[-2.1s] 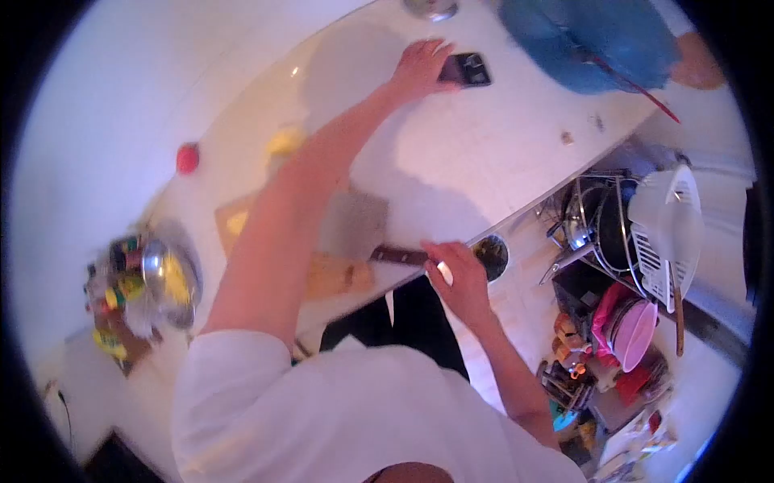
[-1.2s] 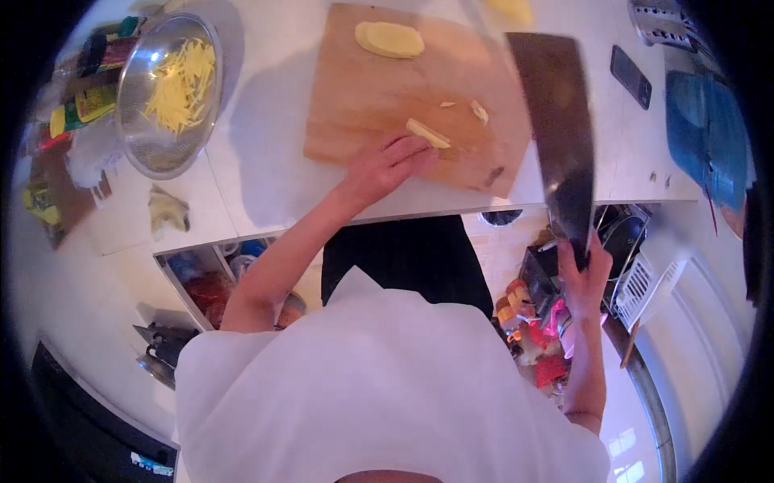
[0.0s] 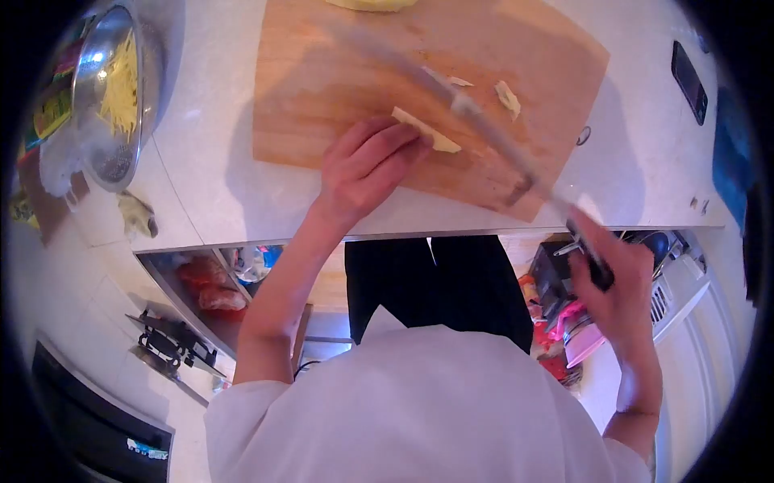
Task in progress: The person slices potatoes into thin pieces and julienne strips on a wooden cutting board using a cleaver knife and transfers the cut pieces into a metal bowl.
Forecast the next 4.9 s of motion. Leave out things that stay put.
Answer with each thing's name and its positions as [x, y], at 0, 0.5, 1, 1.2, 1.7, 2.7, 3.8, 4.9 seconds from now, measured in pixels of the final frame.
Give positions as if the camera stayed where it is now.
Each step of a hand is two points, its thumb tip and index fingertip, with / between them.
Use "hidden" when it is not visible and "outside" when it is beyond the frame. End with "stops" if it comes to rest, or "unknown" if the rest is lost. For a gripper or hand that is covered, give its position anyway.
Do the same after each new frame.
steel cleaver with dark handle: [474, 121] [431, 160] [410, 106] [417, 107] [414, 134] [415, 128] [402, 73] [358, 141]
narrow bunch of potato pieces: [427, 130] [427, 131] [422, 132] [419, 129] [422, 133] [418, 118] [408, 123] hidden
left hand: [405, 156]/[419, 144] [392, 172]/[404, 158] [405, 153]/[416, 145] [402, 154]/[411, 144] [400, 156]/[409, 145] [396, 160]/[412, 147] [384, 191]/[395, 180] [83, 199]/[107, 141]
right hand: [576, 263]/[562, 203] [563, 293]/[548, 225] [519, 229]/[498, 167] [539, 254]/[517, 185] [537, 262]/[515, 196] [541, 255]/[513, 187] [501, 204]/[480, 139] [480, 298]/[474, 284]

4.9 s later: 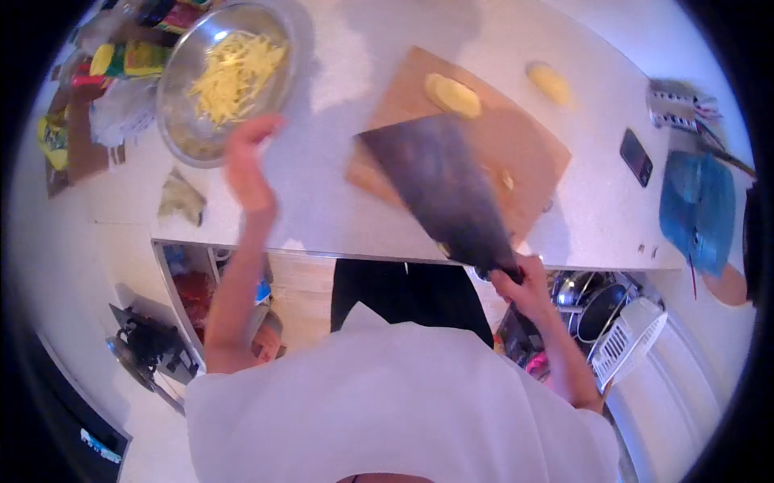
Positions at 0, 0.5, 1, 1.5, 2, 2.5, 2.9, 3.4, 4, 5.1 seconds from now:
steel cleaver with dark handle: [438, 187] [507, 210] [461, 153] [564, 202] [548, 171] [559, 158] [491, 191] [475, 191] [458, 193] [442, 193]
stack of oval potato slices: [452, 95] [452, 95] [457, 99] [462, 104] [471, 194] [467, 198] [464, 188] [464, 186] [468, 183] [462, 183]
left hand: [248, 146]/[273, 118] [490, 197]/[481, 160] [229, 87]/[198, 69] [454, 116]/[473, 95] [474, 213]/[478, 174] [266, 78]/[257, 57] [435, 201]/[457, 193] [438, 203]/[455, 198] [431, 204]/[443, 202] [429, 202]/[443, 193]
right hand: [494, 275]/[490, 269] [504, 269]/[504, 276] [478, 257]/[473, 263] [547, 274]/[544, 281] [543, 249]/[542, 261] [558, 243]/[556, 254] [530, 260]/[529, 237] [525, 271]/[521, 234] [513, 279]/[512, 234] [518, 275]/[506, 235]

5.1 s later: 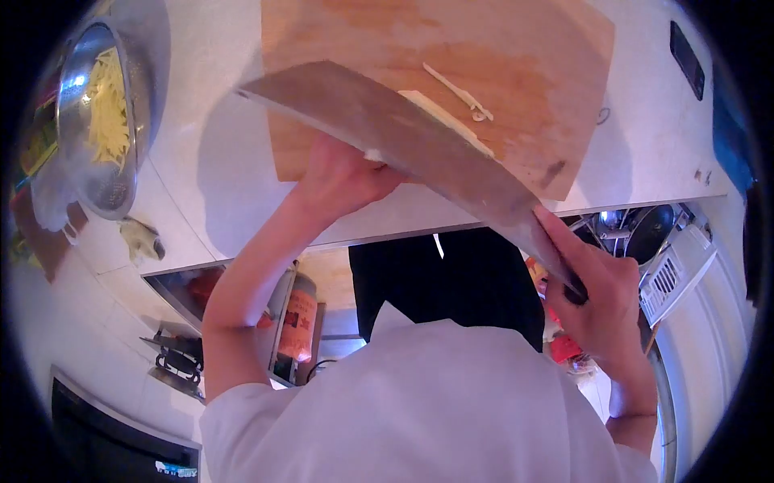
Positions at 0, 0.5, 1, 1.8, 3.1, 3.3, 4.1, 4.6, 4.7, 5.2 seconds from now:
steel cleaver with dark handle: [411, 142] [439, 99] [420, 140] [401, 130] [407, 137] [397, 131] [389, 133] [400, 139] [410, 142] [327, 119]
stack of oval potato slices: [443, 118] [439, 127] [445, 124] [442, 125] [438, 131] [437, 130] [434, 132] [428, 130] [429, 130] [416, 120]
left hand: [399, 157]/[416, 138] [406, 153]/[430, 142] [390, 157]/[405, 149] [389, 156]/[410, 144] [391, 157]/[404, 147] [387, 157]/[403, 145] [387, 160]/[401, 149] [385, 157]/[402, 144] [386, 158]/[400, 146] [380, 212]/[398, 199]
right hand: [565, 276]/[543, 209] [526, 225]/[514, 153] [553, 271]/[538, 206] [540, 249]/[520, 193] [552, 270]/[533, 213] [540, 256]/[521, 200] [537, 256]/[513, 199] [546, 270]/[526, 215] [543, 281]/[529, 217] [505, 241]/[463, 173]

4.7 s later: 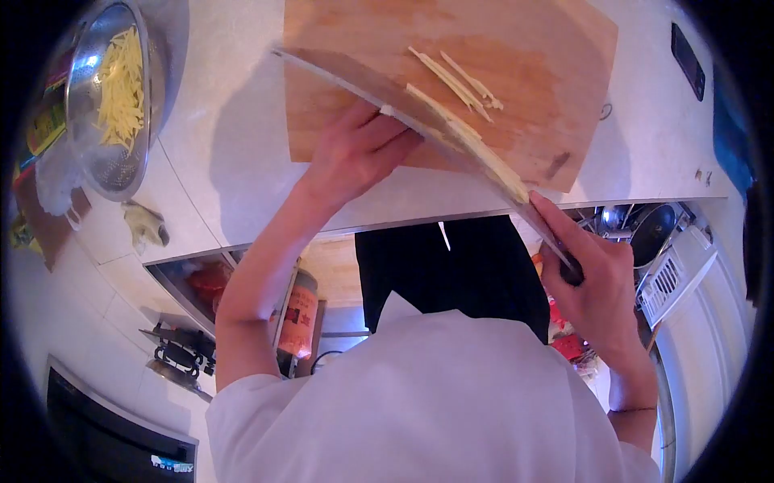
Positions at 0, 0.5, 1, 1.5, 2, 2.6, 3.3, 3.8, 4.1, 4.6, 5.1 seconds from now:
steel cleaver with dark handle: [426, 124] [350, 96] [83, 234] [485, 126] [436, 148] [412, 115] [410, 105] [417, 108] [425, 80] [436, 102] [453, 73]
stack of oval potato slices: [444, 114] [432, 103] [432, 103] [432, 103] [445, 110] [444, 103] [450, 100] [451, 96] [454, 96] [455, 91] [415, 113]
left hand: [401, 141]/[415, 129] [395, 191]/[415, 175] [99, 225]/[62, 150] [346, 174]/[348, 168] [398, 164]/[412, 149] [403, 151]/[419, 137] [406, 148]/[422, 134] [406, 145]/[423, 130] [408, 142]/[424, 127] [409, 142]/[425, 133] [400, 152]/[421, 140]
right hand: [552, 261]/[539, 196] [518, 215]/[480, 146] [87, 150]/[68, 168] [559, 311]/[559, 254] [552, 274]/[545, 215] [533, 224]/[516, 171] [525, 221]/[508, 160] [543, 242]/[526, 186] [507, 197]/[502, 152] [530, 224]/[514, 173] [516, 180]/[517, 176]

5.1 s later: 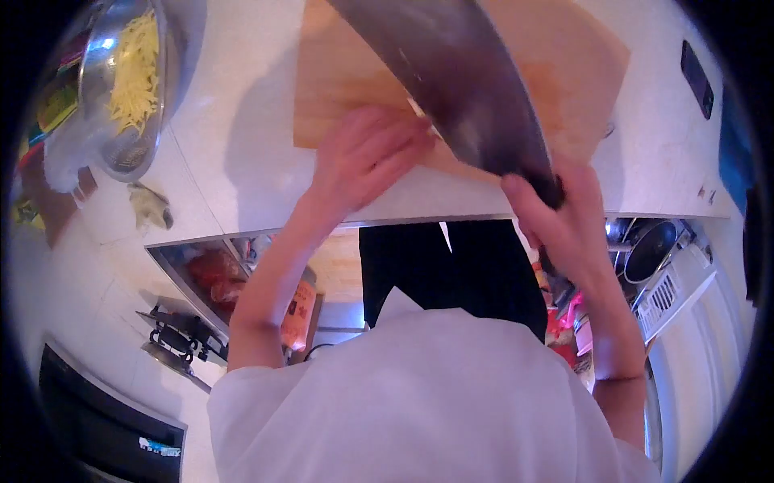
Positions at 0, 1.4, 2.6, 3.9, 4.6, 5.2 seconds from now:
steel cleaver with dark handle: [460, 78] [496, 133] [653, 279] [569, 138] [536, 150] [461, 176]
wooden cutting board: [460, 78] [460, 78] [502, 78] [472, 88] stops
stack of oval potato slices: [421, 115] [454, 107] hidden hidden hidden hidden
peeled potato: outside outside outside [454, 107] [459, 131] [453, 126]
left hand: [404, 151]/[425, 141] [460, 134]/[391, 81] [452, 32]/outside [477, 128]/[469, 69] [481, 172]/[492, 145] [455, 177]/[456, 152]
right hand: [514, 185]/[516, 181] [513, 220]/[511, 230] [588, 346]/[581, 349] [591, 259]/[588, 242] [599, 243]/[594, 190] [617, 279]/[594, 213]

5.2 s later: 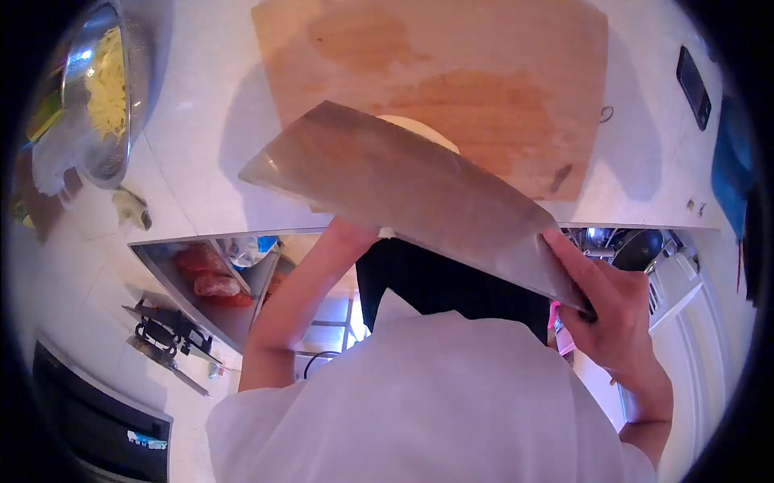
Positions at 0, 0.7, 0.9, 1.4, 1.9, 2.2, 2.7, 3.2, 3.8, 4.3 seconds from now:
steel cleaver with dark handle: [411, 191] [390, 154] [383, 144] [407, 184] [405, 169] [388, 141] [376, 178] [400, 169] [377, 144] [387, 181]
peeled potato: [418, 132] [427, 126] [428, 124] [422, 125] [427, 125] [434, 127] [426, 129] [429, 129] [421, 134] [426, 130]
left hand: [418, 185]/[419, 159] [427, 194]/[431, 167] [428, 190]/[427, 168] [423, 194]/[423, 169] [419, 192]/[425, 160] [431, 191]/[433, 168] [429, 187]/[430, 163] [423, 189]/[429, 157] [445, 179]/[446, 164] [427, 188]/[428, 155]
right hand: [578, 304]/[554, 235] [570, 269]/[529, 195] [566, 257]/[521, 184] [587, 300]/[559, 229] [585, 300]/[557, 230] [563, 259]/[523, 193] [576, 285]/[542, 218] [579, 291]/[547, 221] [555, 263]/[512, 194] [577, 302]/[544, 231]

